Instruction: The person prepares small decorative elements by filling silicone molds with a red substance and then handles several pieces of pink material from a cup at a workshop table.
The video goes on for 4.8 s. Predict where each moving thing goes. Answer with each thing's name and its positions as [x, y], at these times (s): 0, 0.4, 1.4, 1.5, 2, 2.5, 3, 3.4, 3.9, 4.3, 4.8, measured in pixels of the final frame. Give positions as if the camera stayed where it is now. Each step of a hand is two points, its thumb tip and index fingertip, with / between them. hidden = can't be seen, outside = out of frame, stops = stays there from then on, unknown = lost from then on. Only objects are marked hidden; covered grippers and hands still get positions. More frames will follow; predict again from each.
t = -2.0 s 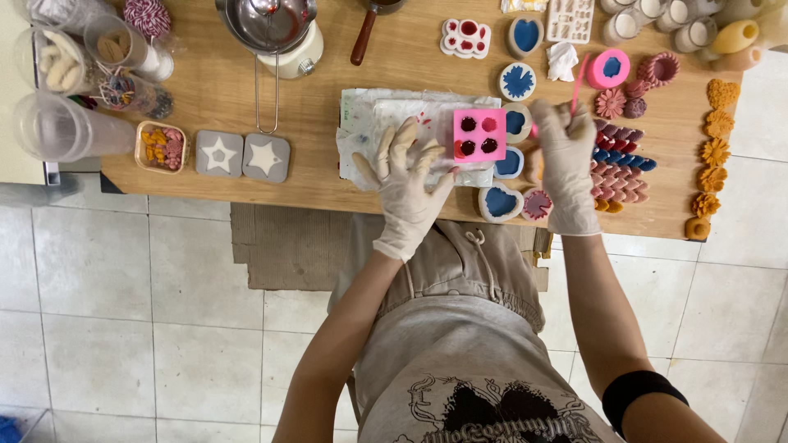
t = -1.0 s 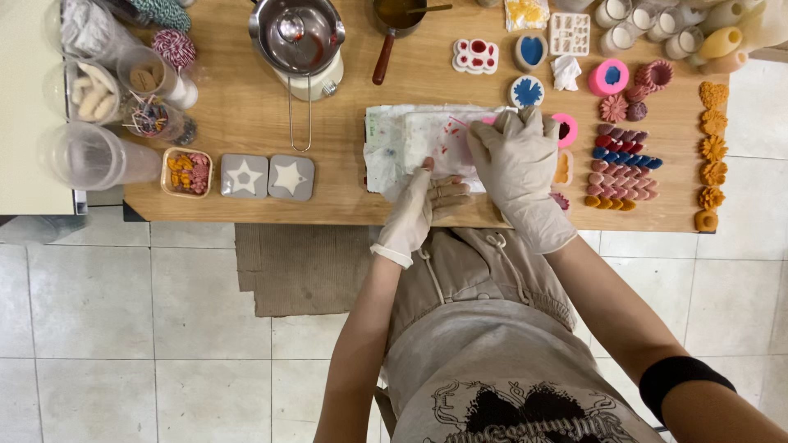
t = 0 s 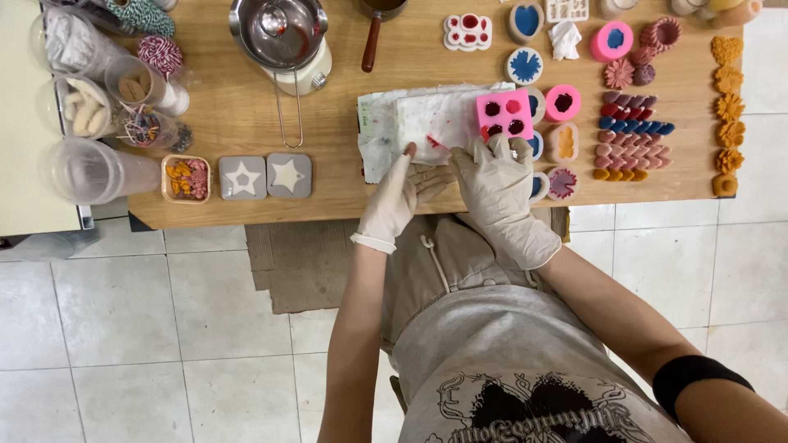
pink plastic spatula: [443, 146] [451, 120] [445, 126] [444, 136] [452, 116] [457, 121] [449, 123] [446, 138] [446, 121] [450, 140] [447, 146]
right hand: [455, 161]/[458, 151] [463, 138]/[470, 131] [463, 143]/[468, 137] [457, 151]/[464, 149] [471, 132]/[475, 126] [480, 136]/[482, 130] [465, 140]/[468, 132] [463, 147]/[459, 138] [468, 128]/[467, 117] [472, 151]/[468, 140] [468, 162]/[469, 153]

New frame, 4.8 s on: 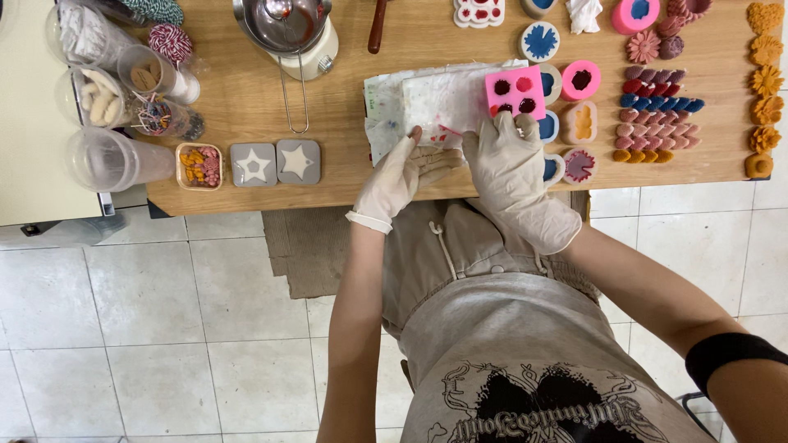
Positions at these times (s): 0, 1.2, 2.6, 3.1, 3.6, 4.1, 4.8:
pink plastic spatula: [453, 133] [444, 146] [458, 154] [474, 152] [469, 172] [477, 162] [528, 121]
red wax scraps: [440, 137] [437, 149] [450, 154] [465, 151] [459, 170] [424, 159] hidden
left hand: [414, 127]/[444, 143] [408, 136]/[421, 130] [428, 131]/[442, 134] [440, 133]/[452, 130] [441, 162]/[457, 160] [418, 158]/[427, 155] outside
right hand: [476, 149]/[477, 140] [466, 164]/[461, 151] [471, 170]/[473, 156] [486, 169]/[491, 158] [491, 199]/[488, 170] [519, 181]/[498, 159] [561, 144]/[555, 118]

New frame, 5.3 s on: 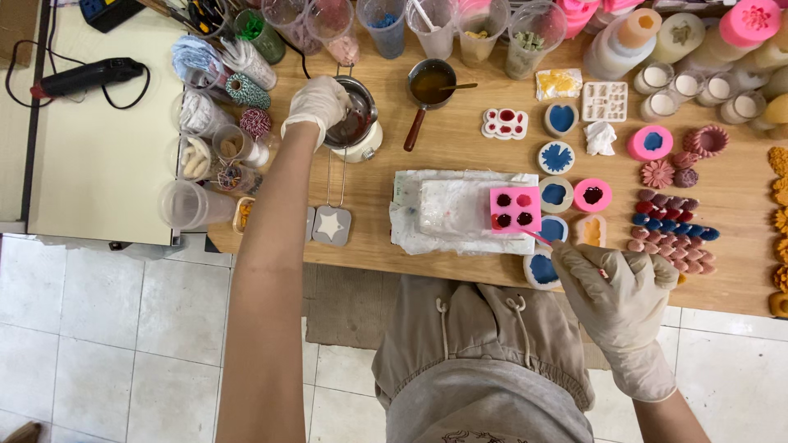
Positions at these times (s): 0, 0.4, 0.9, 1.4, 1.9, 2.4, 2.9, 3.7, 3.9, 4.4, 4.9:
pink plastic spatula: [542, 240] [543, 243] [555, 229] [528, 224] [544, 218] [554, 219] [531, 219] [520, 225] [519, 227] [523, 228] [495, 177]
left hand: [343, 110]/[344, 110] [354, 111]/[346, 108] [423, 181]/[420, 172] [503, 253]/[488, 226] [506, 251]/[499, 231] [503, 248]/[498, 228] [502, 247]/[497, 227] [501, 247]/[496, 227] [510, 251]/[497, 228] [515, 255]/[493, 226] [515, 256]/[497, 229]
right hand: [566, 262]/[560, 244] [567, 267]/[568, 249] [575, 238]/[578, 231] [545, 225]/[545, 221] [543, 221]/[542, 220] [539, 217]/[543, 216] [536, 219]/[538, 212] [531, 227]/[526, 215] [528, 228]/[521, 215] [529, 228]/[533, 214] [508, 173]/[508, 166]

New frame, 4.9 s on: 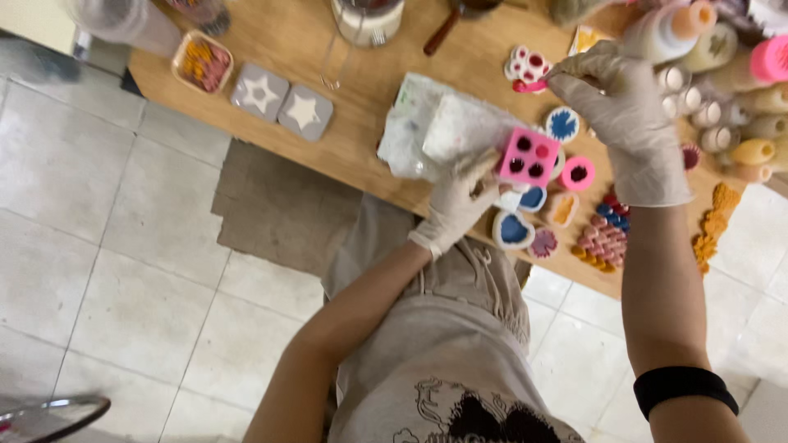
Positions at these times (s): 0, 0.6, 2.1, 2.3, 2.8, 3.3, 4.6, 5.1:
pink plastic spatula: [536, 86] outside outside outside outside outside outside outside
left hand: [500, 187]/[494, 153] [504, 193]/[493, 160] [371, 83]/[314, 41] [351, 71]/[325, 18] [332, 49]/[329, 57] [334, 66]/[315, 30] [324, 63]/[313, 32] [330, 61]/[319, 31]
right hand: [553, 84]/[554, 78] outside outside outside outside outside outside outside

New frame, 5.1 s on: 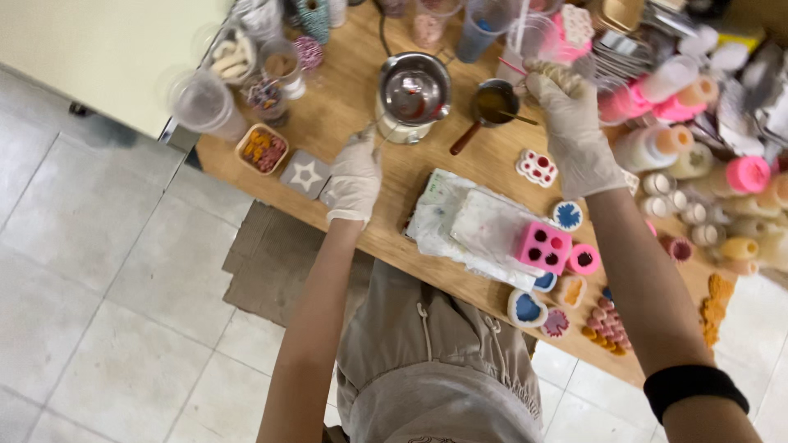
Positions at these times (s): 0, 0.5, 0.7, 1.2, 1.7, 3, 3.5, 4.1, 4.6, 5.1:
pink plastic spatula: [515, 68] [605, 192] [612, 239] [556, 261] [551, 260] [630, 255] [509, 103] [616, 172] [546, 229] [535, 217]
steel melting pot with wire handle: [415, 89] [435, 88] stops
left hand: [379, 149]/[372, 126] [430, 197]/[417, 157] [484, 262]/[494, 229] [511, 290]/[518, 260] [510, 291]/[516, 269] [497, 291]/[507, 258] [398, 161]/[377, 107] [367, 182]/[331, 130] [443, 236]/[427, 195] [442, 250]/[425, 211]
right hand: [526, 83]/[523, 68] [620, 211]/[611, 201] [626, 253]/[622, 245] [565, 278]/[574, 275] [556, 278]/[563, 272] [630, 272]/[628, 280] [526, 110]/[524, 119] [596, 172]/[587, 168] [542, 268]/[557, 214] [536, 254]/[553, 213]

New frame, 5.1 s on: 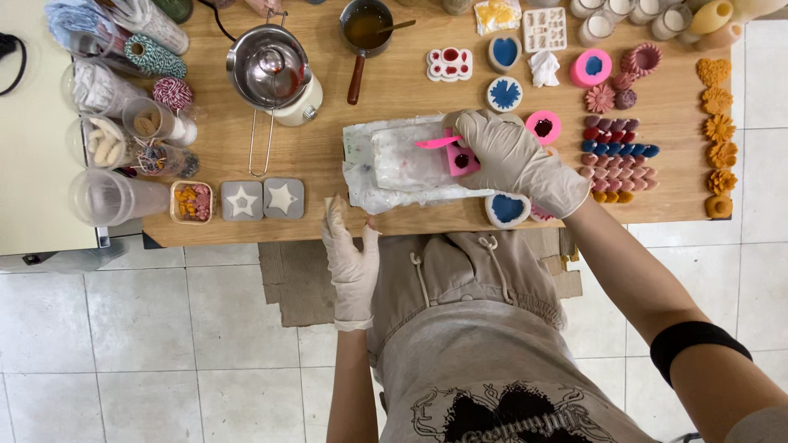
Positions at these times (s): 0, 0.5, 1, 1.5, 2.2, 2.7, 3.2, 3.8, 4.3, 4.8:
pink plastic spatula: [438, 143] [442, 141] [442, 135] [459, 105] [591, 67] [628, 61] [582, 76] [526, 94] [525, 101] [552, 77]
pink square four-cavity mold: [469, 151] [472, 152] [472, 147] [486, 122] [604, 90] [642, 77] [604, 84] [551, 101] [546, 107] [539, 93]
crumpled white tissue: [544, 70] [544, 70] [544, 70] [544, 70] [544, 70] [534, 64] [524, 58] [419, 104] [443, 71] [428, 57]
left hand: [373, 222]/[336, 198] [373, 228]/[337, 204] [376, 230]/[343, 206] [382, 230]/[347, 205] [480, 83]/[483, 56] [563, 93]/[552, 89] [506, 71]/[511, 56] [404, 130]/[409, 99] [428, 85]/[428, 66] [446, 73]/[432, 64]
right hand: [461, 177]/[452, 130] [461, 175]/[455, 130] [462, 174]/[456, 124] [475, 149]/[471, 96] [588, 115]/[611, 68] [621, 102]/[640, 47] [592, 111]/[597, 58] [543, 121]/[541, 85] [539, 128]/[536, 93] [542, 114]/[558, 79]

